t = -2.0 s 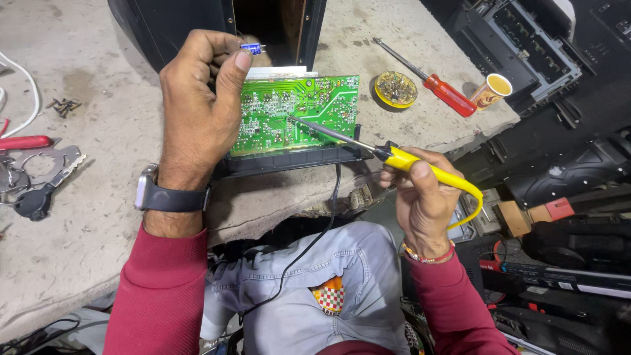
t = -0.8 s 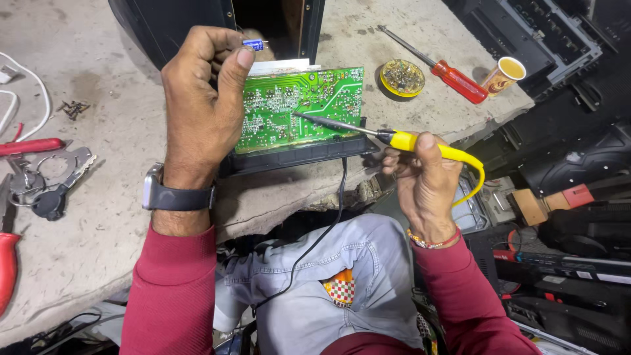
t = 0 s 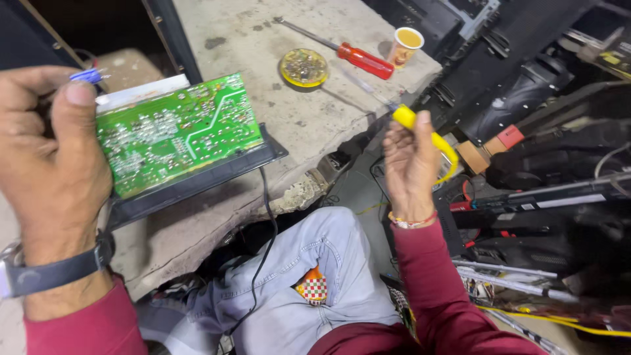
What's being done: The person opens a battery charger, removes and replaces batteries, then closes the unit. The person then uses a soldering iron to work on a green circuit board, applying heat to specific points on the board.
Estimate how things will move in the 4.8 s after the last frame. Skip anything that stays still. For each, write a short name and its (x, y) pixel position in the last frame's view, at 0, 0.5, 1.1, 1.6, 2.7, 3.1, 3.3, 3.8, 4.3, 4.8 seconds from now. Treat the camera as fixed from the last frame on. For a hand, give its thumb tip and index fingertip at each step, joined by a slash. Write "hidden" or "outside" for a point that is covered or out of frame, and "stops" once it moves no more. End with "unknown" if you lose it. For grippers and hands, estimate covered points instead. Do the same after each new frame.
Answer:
yellow soldering iron: (405, 117) (356, 65) (322, 166) (303, 173) (385, 136) (370, 142) (355, 136) (308, 120) (315, 110) (299, 104)
green circuit board with black panel: (177, 140) (177, 147) (178, 149) (177, 149) (190, 146) (175, 147) (176, 147) (180, 148) (186, 139) (176, 137)
small blue capacitor: (87, 76) (116, 83) (129, 78) (130, 77) (112, 81) (107, 84) (112, 83) (109, 85) (15, 185) (33, 221)
left hand: (87, 87)/(79, 91) (84, 97)/(84, 98) (86, 97)/(90, 97) (87, 100)/(86, 92) (98, 111)/(92, 105) (75, 97)/(78, 99) (80, 95)/(83, 96) (74, 100)/(78, 100) outside outside
right hand: (420, 115)/(404, 114) (361, 55)/(365, 53) (324, 176)/(339, 142) (303, 176)/(315, 148) (384, 151)/(402, 129) (358, 157)/(373, 136) (337, 162)/(357, 138) (267, 170)/(311, 129) (263, 170)/(321, 117) (251, 162)/(306, 110)

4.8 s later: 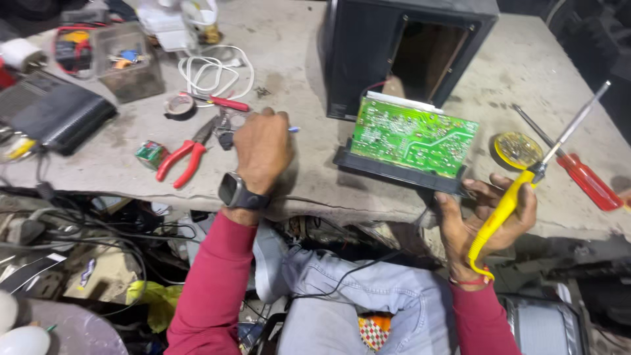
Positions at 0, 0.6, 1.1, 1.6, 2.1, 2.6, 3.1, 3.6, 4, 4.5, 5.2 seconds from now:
yellow soldering iron: (523, 181) (522, 180) (525, 182) (550, 184) (526, 188) (504, 155) (539, 131) (524, 131) (530, 130) (526, 130) (510, 131)
green circuit board with black panel: (412, 141) (410, 140) (413, 139) (417, 137) (419, 139) (427, 130) (435, 141) (444, 134) (444, 132) (439, 130) (437, 123)
left hand: (282, 133)/(281, 128) (365, 161)/(353, 134) (367, 170)/(355, 140) (351, 166)/(358, 141) (356, 173)/(363, 150) (380, 162)/(376, 141) (402, 96)/(411, 85) (404, 127)/(407, 116) (406, 158)/(408, 146) (409, 157)/(412, 147) (415, 152)/(423, 139)
right hand: (439, 193)/(526, 189) (438, 193)/(524, 190) (444, 195)/(527, 193) (461, 194)/(553, 197) (440, 192)/(527, 197) (441, 159)/(495, 163) (473, 145)/(555, 124) (478, 141)/(539, 121) (480, 141)/(545, 119) (473, 141)/(542, 121) (457, 140)/(524, 121)

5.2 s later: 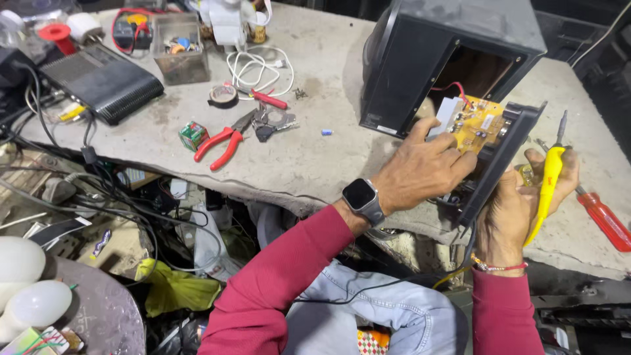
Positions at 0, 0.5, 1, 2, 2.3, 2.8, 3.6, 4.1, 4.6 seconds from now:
yellow soldering iron: (554, 160) (585, 167) (599, 205) (520, 216) (515, 217) (523, 228) (534, 235) (531, 230) (532, 228)
green circuit board with black panel: (483, 143) (481, 161) (418, 160) (388, 174) (389, 175) (391, 179) stops
left hand: (460, 167)/(470, 156) (450, 164)/(465, 155) (395, 166)/(401, 159) (359, 180)/(383, 171) (363, 182)/(382, 173) (360, 187)/(385, 178) (355, 188)/(382, 182) (367, 198)/(389, 187) (377, 208)/(388, 189)
right hand: (500, 162)/(568, 152) (517, 171)/(598, 159) (549, 230)/(609, 212) (548, 218)/(530, 218) (541, 218)/(527, 218) (550, 234)/(540, 228) (563, 243)/(552, 236) (559, 233)/(546, 233) (561, 229)/(550, 231)

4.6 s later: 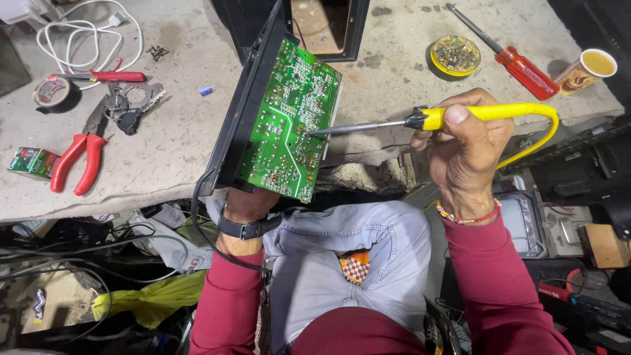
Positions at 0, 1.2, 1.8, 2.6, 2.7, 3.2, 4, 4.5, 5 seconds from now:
yellow soldering iron: (433, 118) (424, 106) (422, 107) (420, 107) (421, 108) (423, 109) (420, 109) (420, 111) (481, 116)
left hand: (282, 158)/(288, 130) (296, 161)/(286, 131) (291, 161)/(292, 134) (282, 157)/(289, 131) (284, 157)/(290, 131) (298, 161)/(290, 133) (296, 161)/(290, 137) (289, 157)/(286, 133) (273, 149)/(281, 131)
right hand: (459, 109)/(451, 114) (441, 92)/(436, 101) (440, 95)/(435, 101) (439, 95)/(432, 102) (440, 94)/(434, 103) (440, 96)/(436, 107) (437, 98)/(431, 107) (437, 100)/(431, 107) (505, 109)/(488, 114)

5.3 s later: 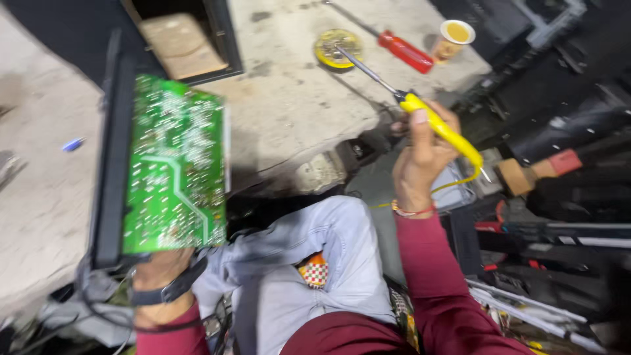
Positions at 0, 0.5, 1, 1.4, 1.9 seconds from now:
yellow soldering iron: (414, 106) (389, 120) (353, 162) (332, 165) (368, 132)
green circuit board with black panel: (168, 166) (151, 173) (190, 154) (191, 169) (200, 177)
left hand: (188, 191)/(189, 171) (204, 196)/(194, 175) (192, 193)/(205, 168) (234, 202)/(213, 181) (216, 276)/(230, 195)
right hand: (422, 116)/(427, 108) (378, 134)/(399, 116) (344, 201)/(374, 163) (275, 233)/(353, 167) (297, 188)/(383, 139)

